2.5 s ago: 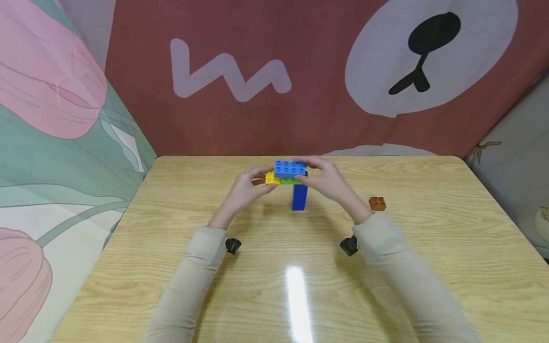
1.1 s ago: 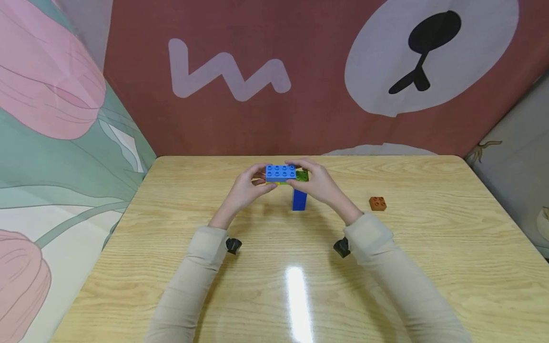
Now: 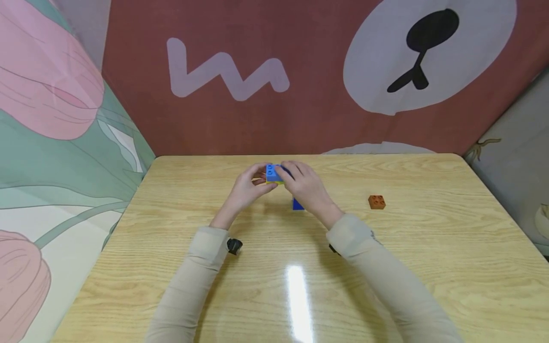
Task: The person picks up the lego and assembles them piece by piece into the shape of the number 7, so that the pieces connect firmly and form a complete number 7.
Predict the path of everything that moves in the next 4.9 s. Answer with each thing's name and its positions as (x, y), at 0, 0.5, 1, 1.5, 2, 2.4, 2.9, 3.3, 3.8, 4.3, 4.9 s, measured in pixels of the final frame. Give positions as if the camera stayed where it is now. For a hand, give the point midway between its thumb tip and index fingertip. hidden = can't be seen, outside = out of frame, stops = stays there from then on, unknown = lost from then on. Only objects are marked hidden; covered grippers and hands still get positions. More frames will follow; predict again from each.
yellow lego plate: hidden (275, 220) (275, 220) (275, 220) (276, 223) (275, 219) (271, 188) (271, 183) stops
left hand: (277, 174) (275, 173) (272, 184) (281, 208) (281, 226) (279, 222) (274, 188) (275, 179) (277, 175) stops

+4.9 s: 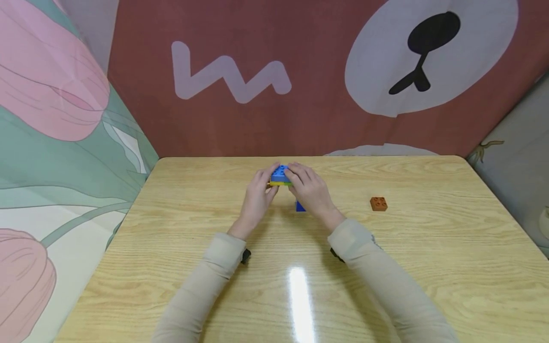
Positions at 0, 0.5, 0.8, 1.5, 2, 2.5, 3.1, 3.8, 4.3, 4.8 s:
dark blue lego column with green plate: (300, 206) (301, 206) (301, 205) (303, 204) (303, 204) (303, 204) (304, 196) stops
right hand: (289, 177) (290, 178) (290, 179) (292, 178) (291, 179) (291, 178) (299, 171) (308, 179) (309, 179) (329, 174)

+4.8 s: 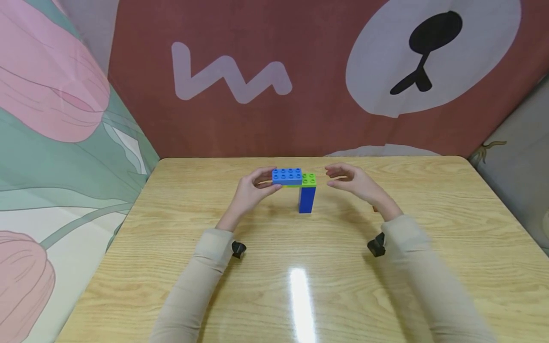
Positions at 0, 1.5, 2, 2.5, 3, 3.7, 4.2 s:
brown 2x2 lego brick: (375, 209) (375, 209) (377, 200) (368, 175) (333, 167) (307, 173) (307, 175)
right hand: (330, 175) (382, 199) (381, 197) (373, 172) (338, 165) (311, 171) (312, 172)

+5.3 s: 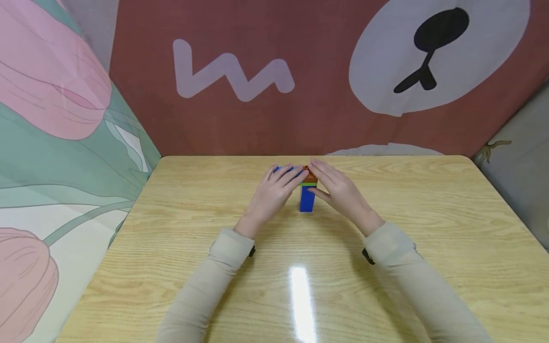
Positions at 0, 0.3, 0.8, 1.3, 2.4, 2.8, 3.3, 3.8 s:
light blue 2x4 lego brick: (289, 171) (289, 172) (289, 172) (294, 176) (289, 171) (288, 174) (286, 182) (285, 187)
yellow lego plate: hidden hidden hidden hidden (283, 180) (282, 181) (281, 190) (280, 194)
dark blue lego column with green plate: (307, 196) (307, 196) (307, 196) (307, 196) (308, 200) (307, 205) (308, 211) (306, 214)
brown 2x2 lego brick: (311, 175) (311, 176) (310, 176) (310, 175) (310, 171) (307, 173) (305, 182) (303, 187)
left hand: (302, 180) (302, 179) (302, 179) (300, 178) (279, 170) (278, 174) (277, 184) (277, 187)
right hand: (312, 179) (312, 179) (312, 179) (313, 174) (316, 175) (315, 181) (313, 189) (312, 192)

